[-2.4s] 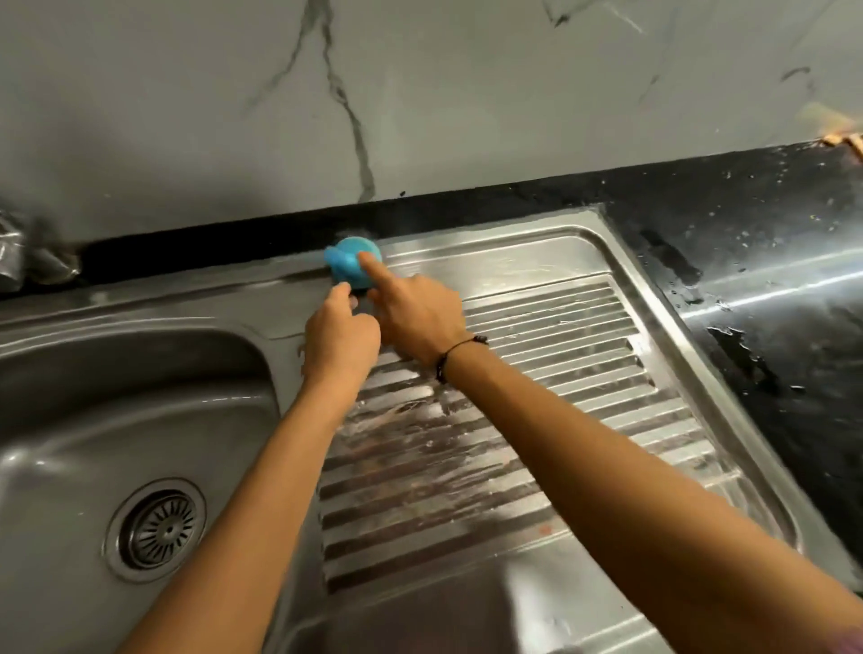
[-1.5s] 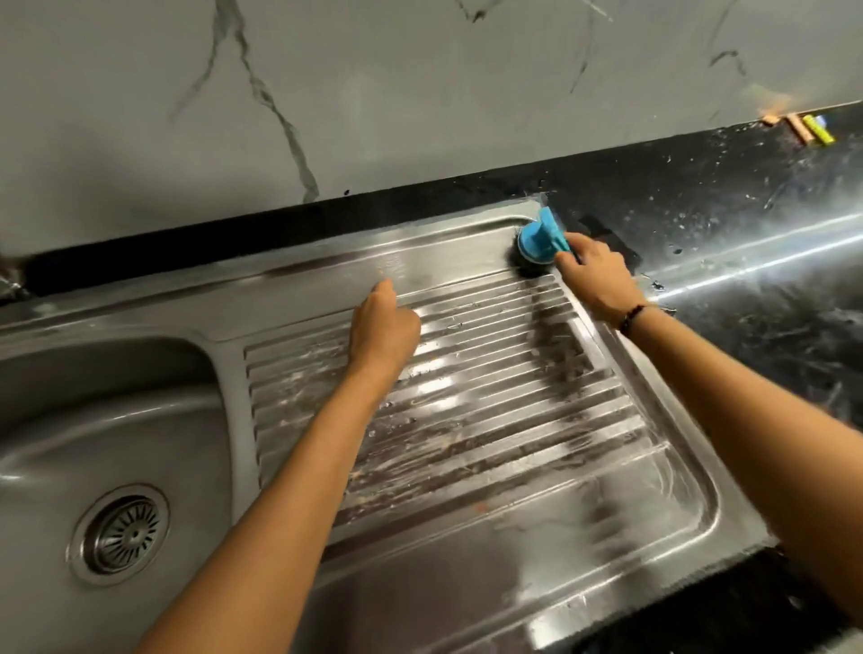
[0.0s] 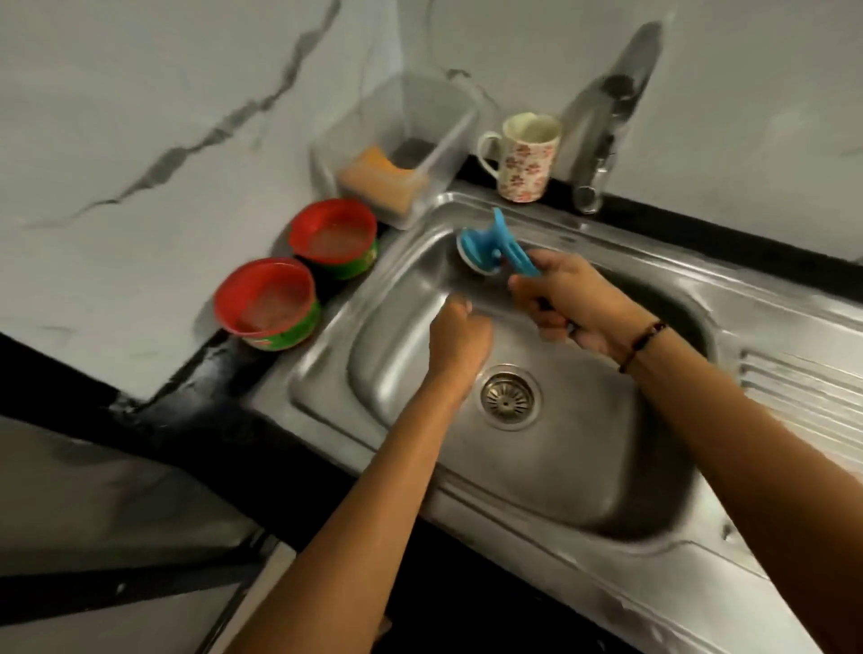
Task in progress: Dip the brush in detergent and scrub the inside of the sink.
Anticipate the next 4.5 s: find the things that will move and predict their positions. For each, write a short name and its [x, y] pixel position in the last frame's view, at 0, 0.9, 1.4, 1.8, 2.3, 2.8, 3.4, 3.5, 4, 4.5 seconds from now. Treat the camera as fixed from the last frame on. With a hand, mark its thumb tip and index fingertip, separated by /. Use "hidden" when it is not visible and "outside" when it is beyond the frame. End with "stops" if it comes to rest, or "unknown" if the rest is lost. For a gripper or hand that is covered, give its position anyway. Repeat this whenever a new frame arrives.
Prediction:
blue scrub brush: [495, 247] [325, 213] [778, 410] [842, 539] outside outside outside outside outside outside
left hand: [472, 312]/[472, 293] [369, 295]/[368, 266] [650, 402]/[663, 384] [738, 516]/[763, 481] [724, 536]/[743, 488] [740, 539]/[779, 500] [746, 574]/[788, 522] [759, 586]/[799, 533] [776, 599]/[820, 543] [829, 644]/outside
right hand: [509, 287]/[495, 268] [345, 232]/[342, 225] [764, 443]/[790, 413] outside/[862, 551] outside outside outside outside outside outside

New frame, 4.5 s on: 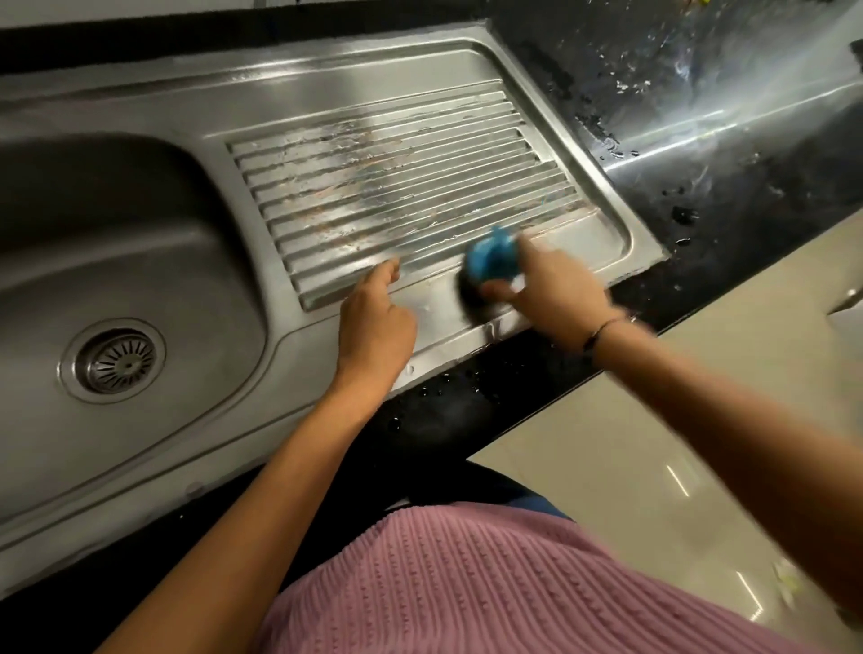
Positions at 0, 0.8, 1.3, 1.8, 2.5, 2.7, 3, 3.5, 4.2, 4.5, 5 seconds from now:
blue scrub brush: [495, 259] [415, 302] [431, 290] [474, 277] [507, 228] [624, 215] [614, 206] [602, 194] [616, 205] [528, 216] [482, 220]
left hand: [380, 315]/[390, 255] [320, 315]/[329, 263] [366, 311]/[382, 261] [438, 290]/[437, 245] [460, 261]/[458, 208] [478, 275]/[481, 226] [464, 283]/[464, 231] [498, 273]/[499, 228] [490, 277]/[496, 227] [465, 278]/[469, 232] [444, 287]/[438, 235]
right hand: [487, 278]/[507, 246] [414, 328]/[432, 290] [426, 312]/[449, 277] [474, 305]/[490, 266] [503, 248]/[517, 223] [616, 231]/[638, 207] [607, 223]/[627, 199] [603, 213]/[621, 191] [614, 222]/[632, 200] [539, 231]/[543, 202] [491, 243]/[495, 208]

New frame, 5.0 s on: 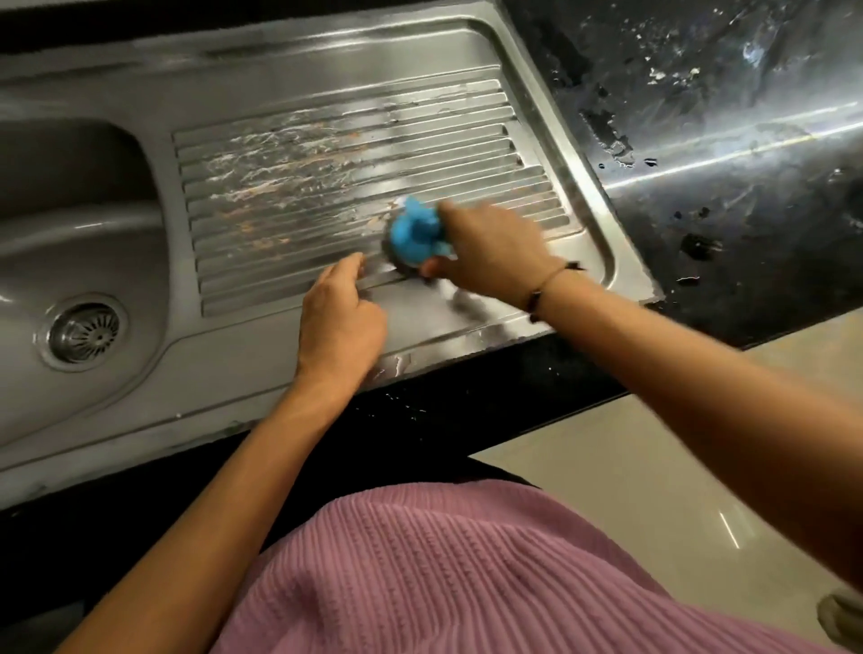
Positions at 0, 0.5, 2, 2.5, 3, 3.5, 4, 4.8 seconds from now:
blue scrub brush: [418, 233] [311, 262] outside outside [174, 242] [426, 183] [362, 198] [175, 195]
left hand: [346, 309]/[358, 247] [201, 381]/[188, 316] outside outside [101, 322]/[128, 259] [212, 302]/[221, 241] [139, 308]/[148, 250] [135, 272]/[131, 216]
right hand: [423, 262]/[439, 220] [318, 286]/[330, 238] outside outside [191, 247]/[189, 203] [442, 194]/[432, 162] [383, 203]/[368, 171] [197, 199]/[191, 166]

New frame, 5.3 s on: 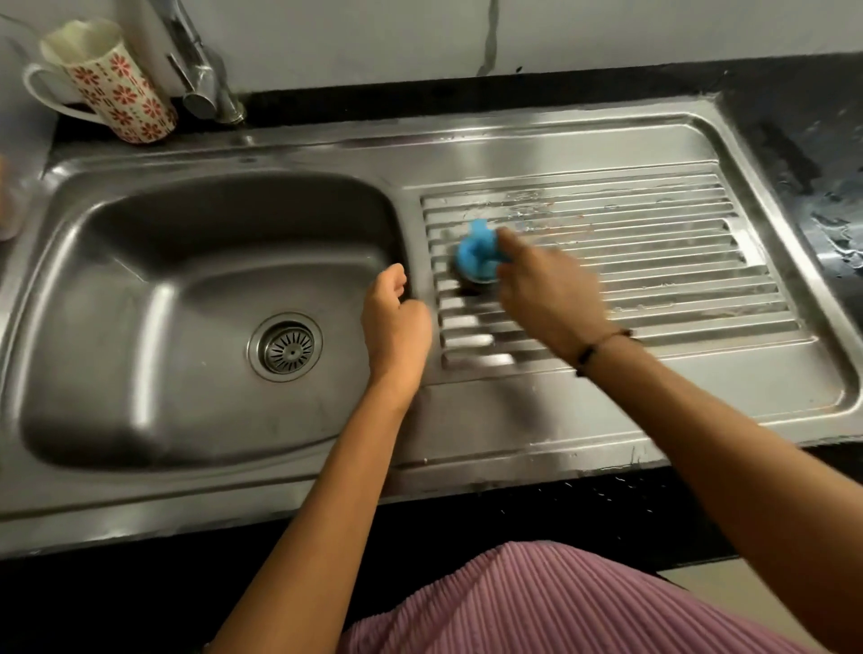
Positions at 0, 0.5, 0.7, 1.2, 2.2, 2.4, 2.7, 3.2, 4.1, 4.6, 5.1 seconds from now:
blue scrub brush: [480, 255] [497, 240] [432, 240] [435, 219] [450, 203] [488, 197] [456, 195] [489, 171] [583, 193] [570, 219] [562, 267]
left hand: [401, 310]/[398, 265] [394, 310]/[393, 273] [393, 299]/[394, 265] [411, 266]/[431, 263] [404, 245]/[423, 240] [400, 252]/[428, 239] [401, 227]/[420, 229] [399, 241]/[423, 227] [419, 276]/[434, 272] [433, 297]/[441, 284] [475, 315]/[476, 287]
right hand: [503, 261]/[496, 228] [518, 245]/[512, 220] [453, 239]/[446, 209] [453, 218]/[447, 194] [470, 210]/[466, 186] [514, 202]/[507, 178] [476, 202]/[471, 179] [504, 172]/[509, 154] [607, 200]/[602, 178] [591, 230]/[588, 203] [584, 285]/[578, 249]

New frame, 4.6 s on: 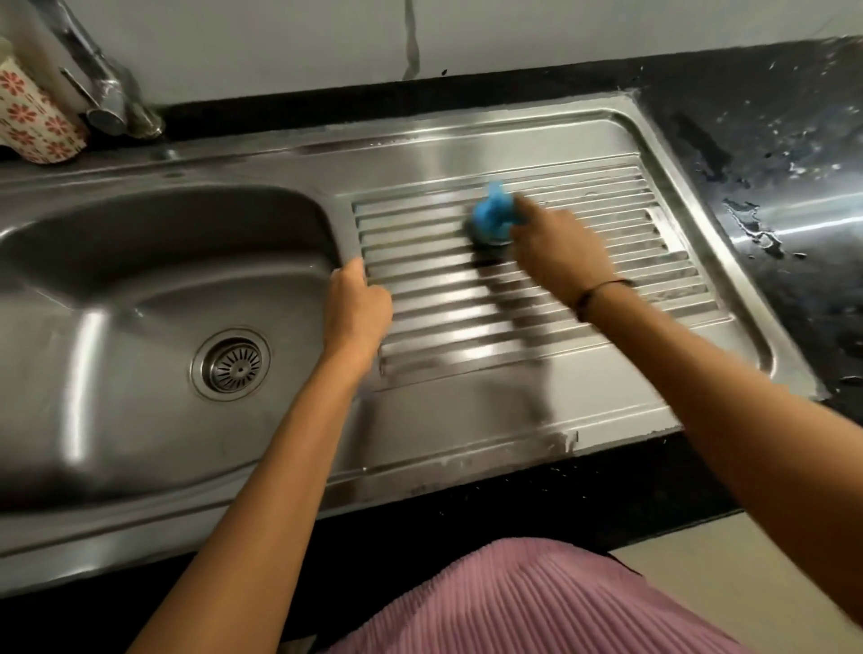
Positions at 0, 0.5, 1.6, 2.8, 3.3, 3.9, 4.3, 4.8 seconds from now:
blue scrub brush: [496, 217] [489, 265] outside outside outside [467, 313] [488, 305] [580, 285]
left hand: [362, 303]/[373, 289] [405, 318]/[408, 290] outside outside outside [442, 357]/[461, 313] [445, 348]/[472, 308] [494, 329]/[516, 288]
right hand: [516, 227]/[513, 200] [510, 281]/[504, 246] outside outside outside [495, 342]/[486, 272] [478, 306]/[471, 254] [568, 293]/[590, 262]

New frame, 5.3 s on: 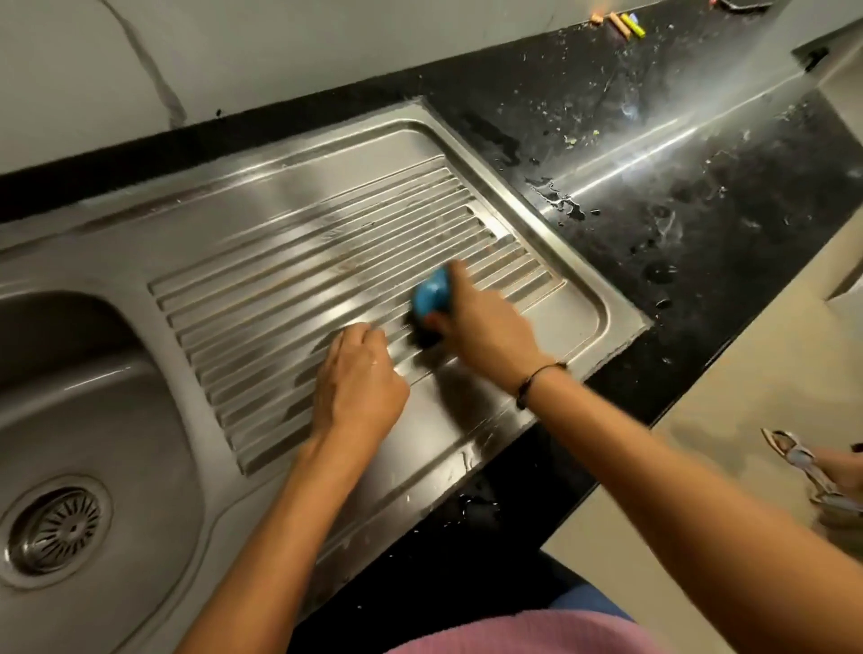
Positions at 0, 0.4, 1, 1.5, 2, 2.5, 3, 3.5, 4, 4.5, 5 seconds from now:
blue scrub brush: [433, 295] [515, 245] [404, 275] [386, 260] [324, 272] [325, 257] [383, 224] [401, 201] [420, 184] [412, 177] [426, 150]
left hand: [372, 361]/[377, 331] [388, 349]/[387, 356] [384, 313]/[369, 321] [331, 324]/[329, 322] [304, 326]/[305, 330] [257, 330]/[265, 327] [261, 313]/[272, 316] [264, 303]/[276, 303] [256, 292]/[203, 247] [231, 297]/[168, 240] [251, 265]/[189, 180]
right hand: [430, 306]/[441, 266] [507, 253]/[520, 224] [405, 286]/[409, 259] [388, 264]/[390, 235] [327, 286]/[333, 256] [321, 265]/[331, 239] [375, 237]/[387, 211] [393, 213]/[403, 188] [409, 193]/[424, 166] [403, 182]/[418, 155] [415, 159]/[428, 134]

